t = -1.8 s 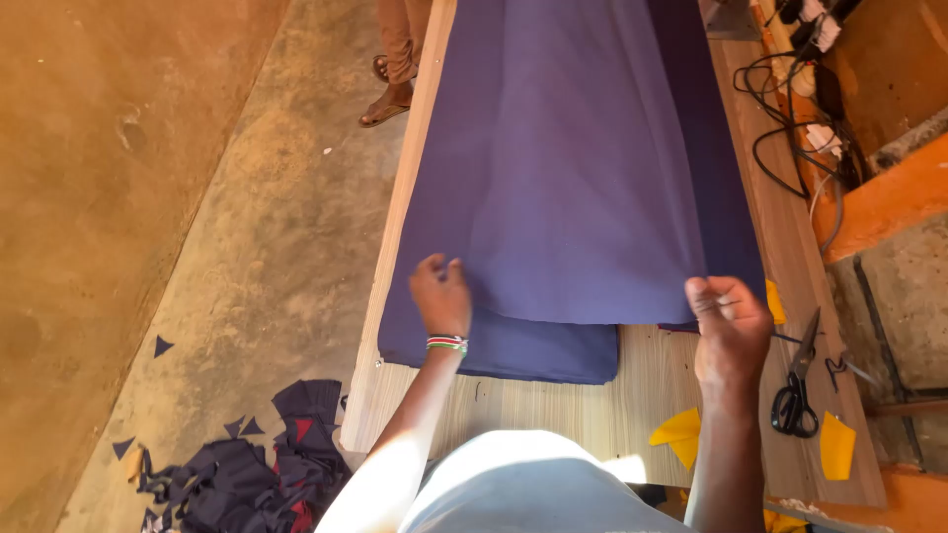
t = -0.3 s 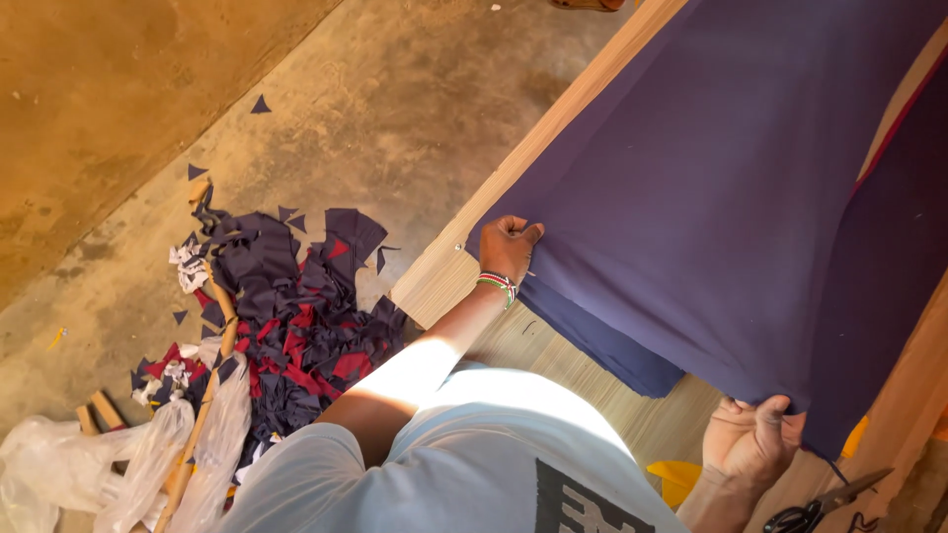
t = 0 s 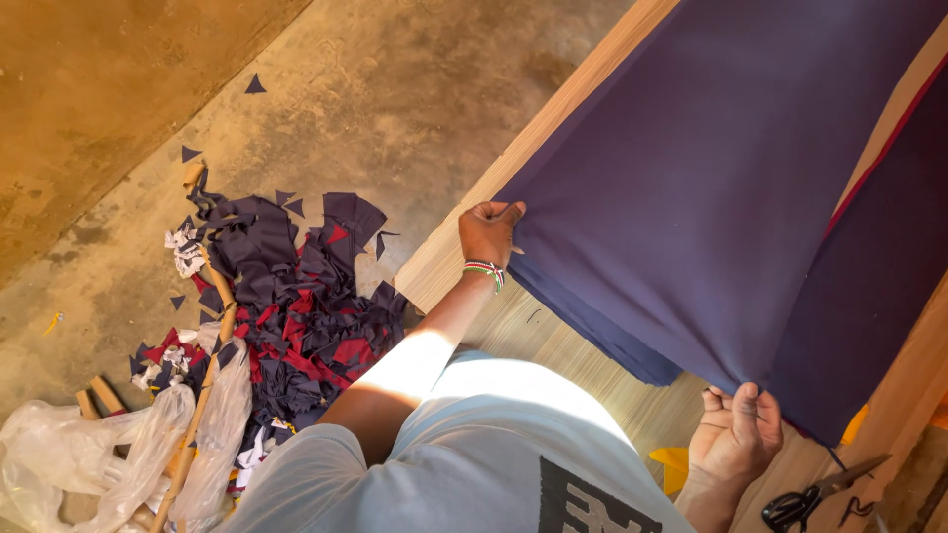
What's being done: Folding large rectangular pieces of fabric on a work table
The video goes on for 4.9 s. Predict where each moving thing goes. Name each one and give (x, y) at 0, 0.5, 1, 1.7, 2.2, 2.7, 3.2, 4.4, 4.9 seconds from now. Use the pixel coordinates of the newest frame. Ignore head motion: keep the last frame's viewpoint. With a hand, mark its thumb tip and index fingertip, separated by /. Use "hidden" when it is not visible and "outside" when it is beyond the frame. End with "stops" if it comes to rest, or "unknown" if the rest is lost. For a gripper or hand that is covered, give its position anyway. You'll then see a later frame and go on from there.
navy fabric panel: (704, 178) (694, 175) (692, 180) (675, 174) (675, 174) (675, 174) (675, 174) hidden hidden
navy fabric panel: (874, 266) (874, 266) (874, 266) (874, 266) (882, 267) (815, 204) (710, 178) (707, 181) (741, 160)
left hand: (523, 203)/(515, 215) (503, 206)/(500, 216) (496, 205)/(495, 215) (470, 214)/(461, 218) (450, 214)/(445, 216) (544, 201)/(550, 193) (616, 220)/(613, 225) (485, 223)/(485, 226) (483, 223)/(480, 225)
right hand: (753, 386)/(746, 397) (704, 380)/(711, 387) (672, 377)/(679, 382) (738, 354)/(776, 366) (756, 369)/(767, 374) (738, 327)/(745, 331) (673, 294)/(685, 291) (671, 376)/(674, 380) (722, 369)/(738, 370)

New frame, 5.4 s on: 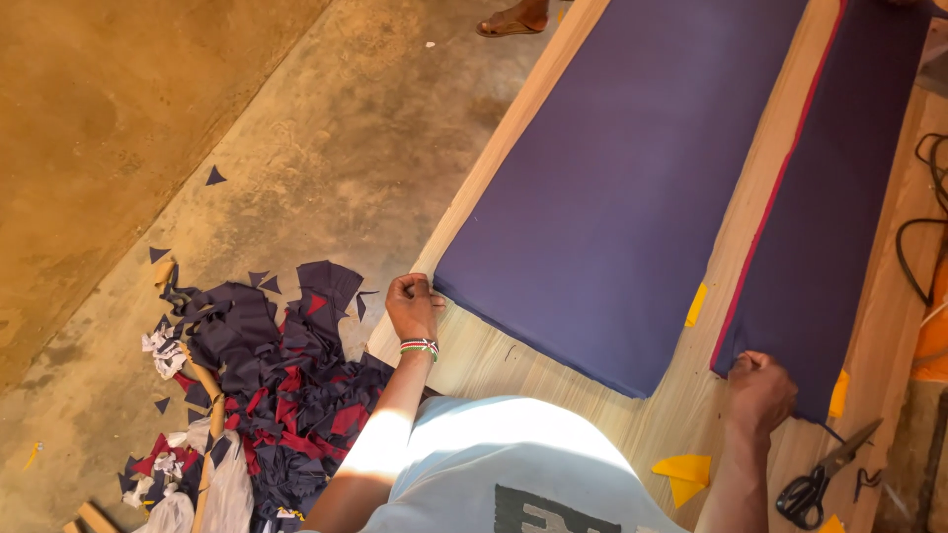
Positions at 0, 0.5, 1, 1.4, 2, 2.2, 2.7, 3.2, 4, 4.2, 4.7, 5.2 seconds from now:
navy fabric panel: (822, 207) (762, 202) (716, 190) (785, 151) (666, 135) (667, 176) (643, 192) (634, 194) (623, 199) (615, 187) stops
navy fabric panel: hidden (826, 216) (826, 216) (826, 216) (826, 216) (826, 216) (826, 216) (826, 216) (826, 216) (826, 216) (836, 216) (767, 181)
left hand: (418, 281)/(424, 280) (513, 235)/(518, 234) (617, 229)/(615, 228) (760, 228)/(760, 225) (538, 186)/(536, 181) (505, 230)/(499, 237) (466, 251)/(461, 256) (449, 261)/(452, 264) (446, 263)/(440, 272) (444, 265)/(435, 269) (430, 275)/(429, 273) (482, 247)/(485, 239)
right hand: (745, 360)/(745, 357) (720, 323)/(738, 327) (758, 291)/(771, 302) (695, 287)/(713, 281) (763, 288)/(760, 283) (725, 337)/(729, 333) (692, 364)/(698, 379) (675, 374)/(681, 384) (648, 371)/(655, 380) (670, 378)/(675, 377) (739, 357)/(741, 357) (710, 322)/(731, 330)

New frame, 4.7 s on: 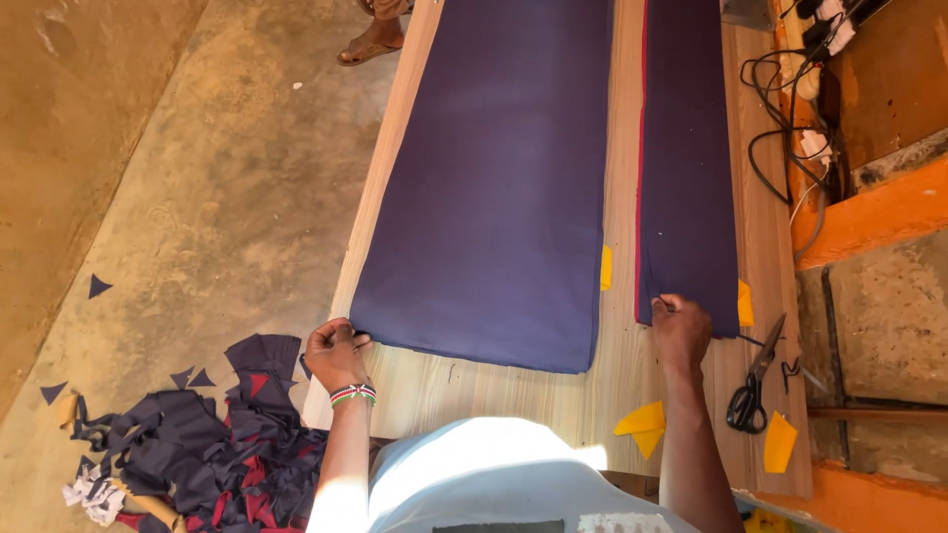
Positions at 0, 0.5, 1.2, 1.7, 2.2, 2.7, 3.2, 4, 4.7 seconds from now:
navy fabric panel: (686, 155) (616, 146) (494, 182) (481, 214) (471, 225) (497, 160) stops
navy fabric panel: hidden (678, 170) (678, 170) (678, 170) (678, 170) (678, 170) (694, 162) (615, 142) (627, 215)
left hand: (345, 324)/(343, 323) (383, 283)/(383, 274) (385, 266)/(378, 267) (366, 305)/(367, 313) (359, 311)/(363, 316) (360, 306)/(358, 315) (331, 319)/(326, 315) (526, 233)/(534, 229) (460, 235)/(468, 240)
right hand: (655, 301)/(657, 300) (614, 283)/(635, 283) (600, 305)/(607, 303) (589, 337)/(596, 335) (579, 347)/(589, 352) (621, 303)/(643, 298) (655, 294)/(659, 294) (561, 271)/(572, 269) (752, 326)/(779, 330)

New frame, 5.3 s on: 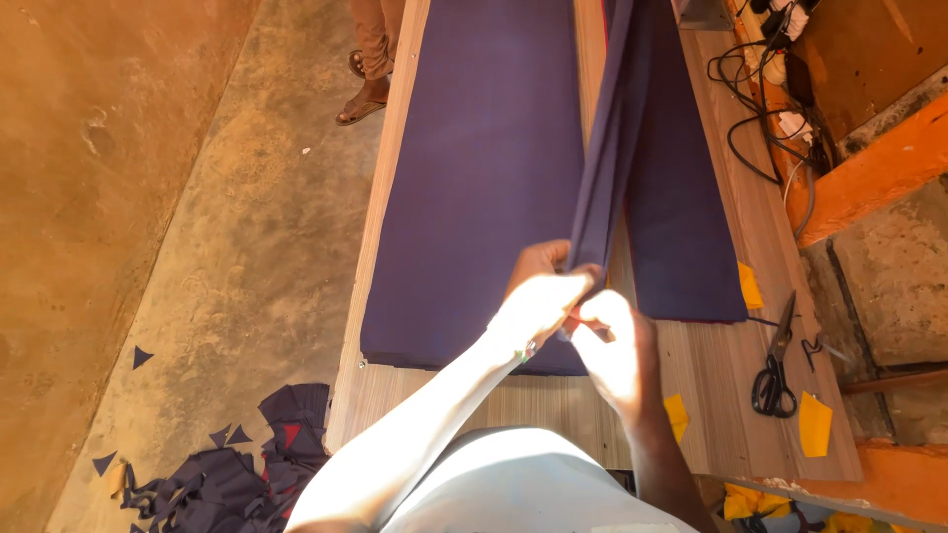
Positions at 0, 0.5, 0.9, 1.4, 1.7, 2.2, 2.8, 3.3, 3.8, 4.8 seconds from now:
navy fabric panel: (610, 141) (550, 160) (534, 156) (572, 187) (552, 194) (510, 198) (505, 201) stops
navy fabric panel: (678, 178) (678, 178) (678, 178) (678, 178) (678, 178) (678, 178) (678, 178) (678, 178) (682, 159) (617, 183)
left hand: (596, 280)/(600, 273) (546, 210)/(550, 217) (428, 238)/(427, 234) (434, 307)/(435, 319) (401, 317)/(401, 323) (379, 317)/(378, 317) (376, 329)/(379, 335) (371, 330)/(369, 338) (362, 356)/(362, 356) (507, 302)/(511, 296)
right hand: (562, 322)/(577, 316) (596, 257)/(586, 259) (654, 292)/(657, 288) (697, 317)/(703, 322) (669, 335)/(669, 342) (620, 344)/(621, 348) (599, 357)/(604, 368) (634, 304)/(652, 304) (657, 298)/(658, 294) (621, 294)/(628, 285)

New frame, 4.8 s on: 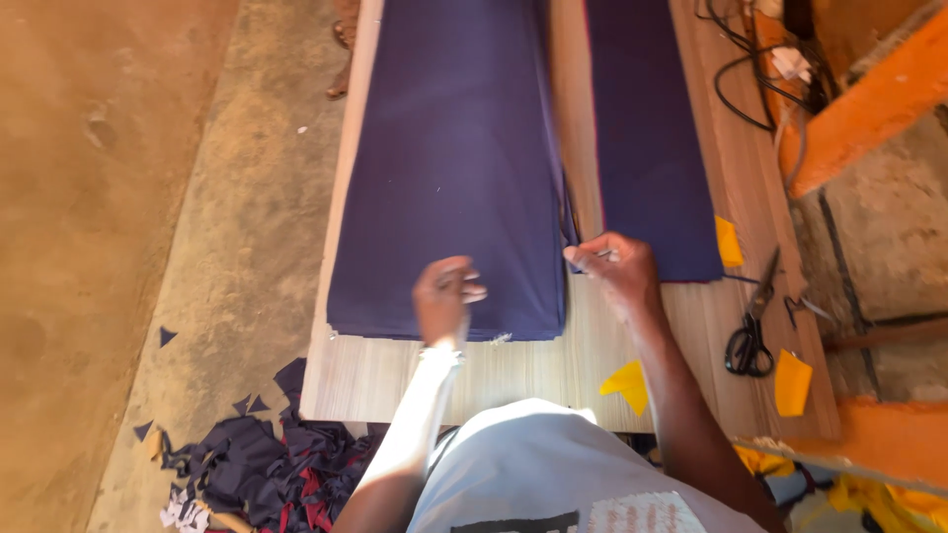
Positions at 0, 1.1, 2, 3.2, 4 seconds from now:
navy fabric panel: (554, 141) (464, 156) (412, 179) (403, 338) (403, 338)
navy fabric panel: (649, 133) (649, 133) (649, 133) (646, 124) (493, 103)
left hand: (462, 270)/(465, 264) (358, 291)/(364, 294) (338, 303)/(347, 310) (336, 313)/(335, 321) (513, 209)/(509, 212)
right hand: (571, 257)/(582, 248) (587, 294)/(588, 296) (569, 318)/(572, 312) (629, 271)/(634, 268) (530, 241)/(537, 238)

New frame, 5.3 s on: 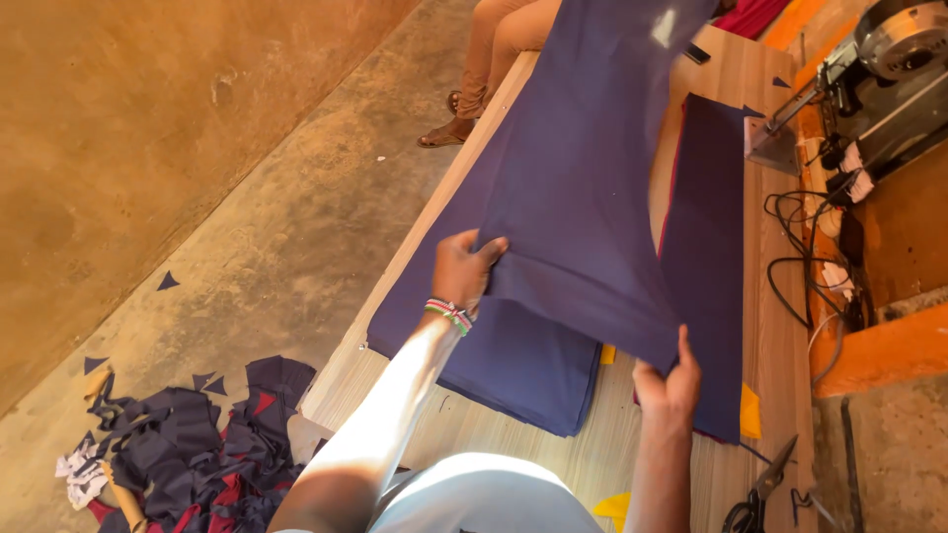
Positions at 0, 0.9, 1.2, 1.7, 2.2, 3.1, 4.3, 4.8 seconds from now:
navy fabric panel: (592, 163) (546, 224) (538, 228) (523, 241) (517, 250) (572, 218) stops
navy fabric panel: (708, 252) (708, 252) (708, 252) (708, 252) (708, 252) (709, 275) (710, 277) (615, 204)
left hand: (506, 242)/(500, 234) (413, 308)/(412, 313) (402, 312)/(401, 316) (396, 318)/(396, 324) (388, 319)/(386, 330) (372, 326)/(367, 336) (384, 302)/(372, 297) (574, 315)/(578, 316)
right hand: (686, 319)/(674, 323) (636, 394)/(639, 405) (620, 396)/(623, 410) (601, 409)/(604, 419) (588, 417)/(594, 424) (654, 397)/(667, 398) (700, 384)/(704, 386) (574, 350)/(575, 338)

